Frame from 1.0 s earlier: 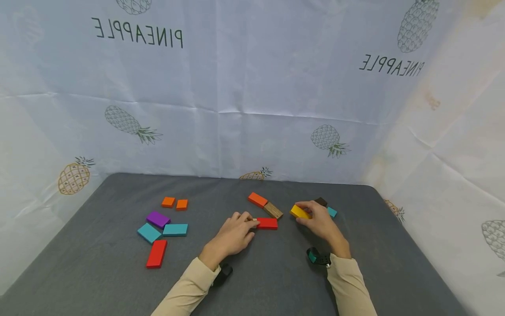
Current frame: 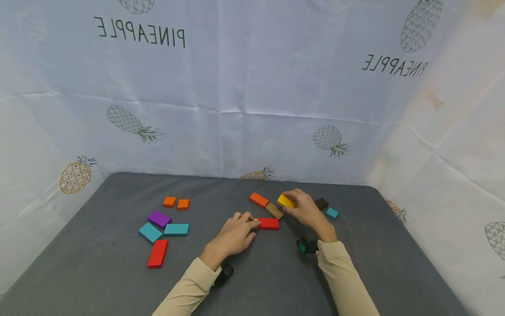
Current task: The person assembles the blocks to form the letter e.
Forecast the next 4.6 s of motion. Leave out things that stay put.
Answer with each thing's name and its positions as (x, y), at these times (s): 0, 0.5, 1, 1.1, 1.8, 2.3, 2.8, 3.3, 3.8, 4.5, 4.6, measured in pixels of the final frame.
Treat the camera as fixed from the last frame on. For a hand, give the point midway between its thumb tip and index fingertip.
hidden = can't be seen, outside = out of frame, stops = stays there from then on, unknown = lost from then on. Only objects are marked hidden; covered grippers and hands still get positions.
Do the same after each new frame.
yellow block: (286, 202) (279, 197) (270, 194) (268, 194) (259, 194) (254, 193) (246, 193) (240, 192) (238, 196) stops
right hand: (283, 203) (275, 198) (266, 197) (265, 197) (256, 197) (251, 196) (243, 195) (238, 194) (237, 197) (244, 198) (244, 198)

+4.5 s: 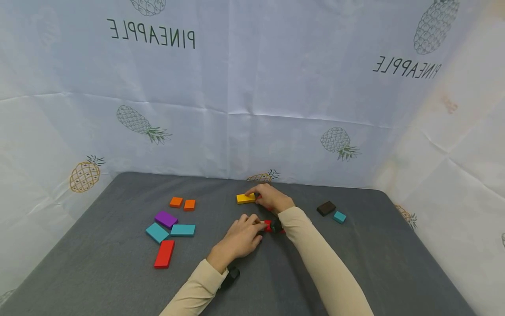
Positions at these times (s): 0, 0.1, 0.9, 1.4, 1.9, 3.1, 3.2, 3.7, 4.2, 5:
right hand: (251, 199) (251, 200) (249, 198) (254, 197) (265, 196) (289, 202) (292, 202) (304, 204) (313, 207) (315, 212)

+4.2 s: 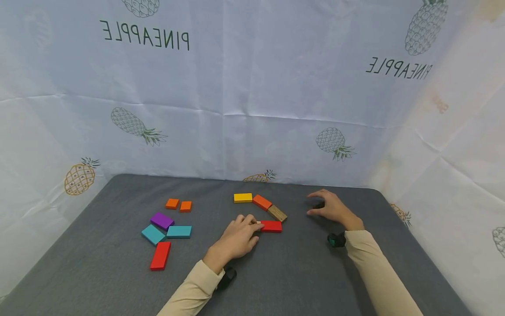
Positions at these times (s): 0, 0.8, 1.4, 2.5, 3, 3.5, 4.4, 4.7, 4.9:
dark brown block: (319, 206) (317, 207) (309, 208) (299, 204) (290, 200) (278, 198) (256, 197) (251, 199) (248, 200)
right hand: (309, 207) (311, 211) (305, 213) (297, 208) (287, 204) (276, 202) (253, 202) (248, 203) (245, 204)

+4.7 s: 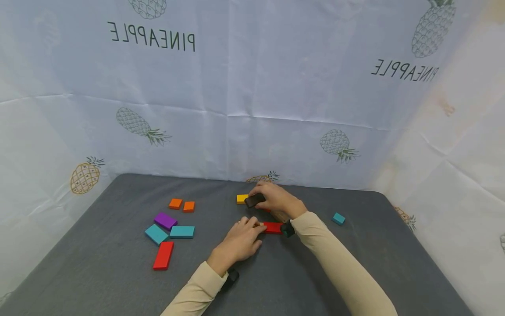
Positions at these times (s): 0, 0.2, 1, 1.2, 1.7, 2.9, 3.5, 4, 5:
dark brown block: (255, 200) (251, 201) (236, 208) (234, 209) stops
right hand: (251, 204) (248, 205) (233, 212) (232, 213) (246, 196) (269, 208) (269, 207) (263, 201) (250, 201)

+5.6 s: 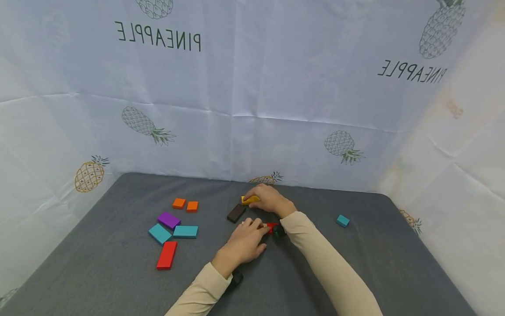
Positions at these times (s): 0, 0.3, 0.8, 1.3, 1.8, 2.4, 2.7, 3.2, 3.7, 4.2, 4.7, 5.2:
right hand: (246, 206) (241, 210) (238, 210) (238, 208) (242, 200) (257, 198) (264, 201) (276, 210) (281, 221) stops

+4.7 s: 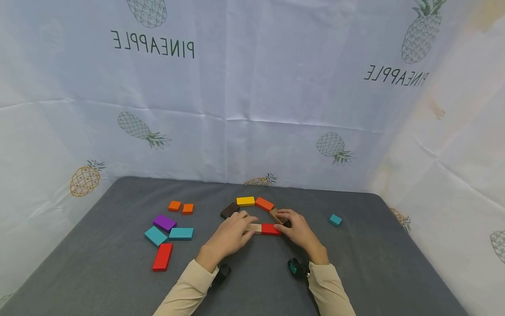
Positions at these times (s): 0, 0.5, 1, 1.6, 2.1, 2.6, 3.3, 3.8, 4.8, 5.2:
long teal block: (181, 233) (181, 233) (181, 233) (181, 233) (192, 234) (197, 233) (209, 231) (211, 233) (220, 228) (221, 228)
left hand: (256, 230) (236, 231) (210, 232) (194, 238) (193, 238) (196, 238) (210, 234) (210, 237) (219, 232) (220, 231)

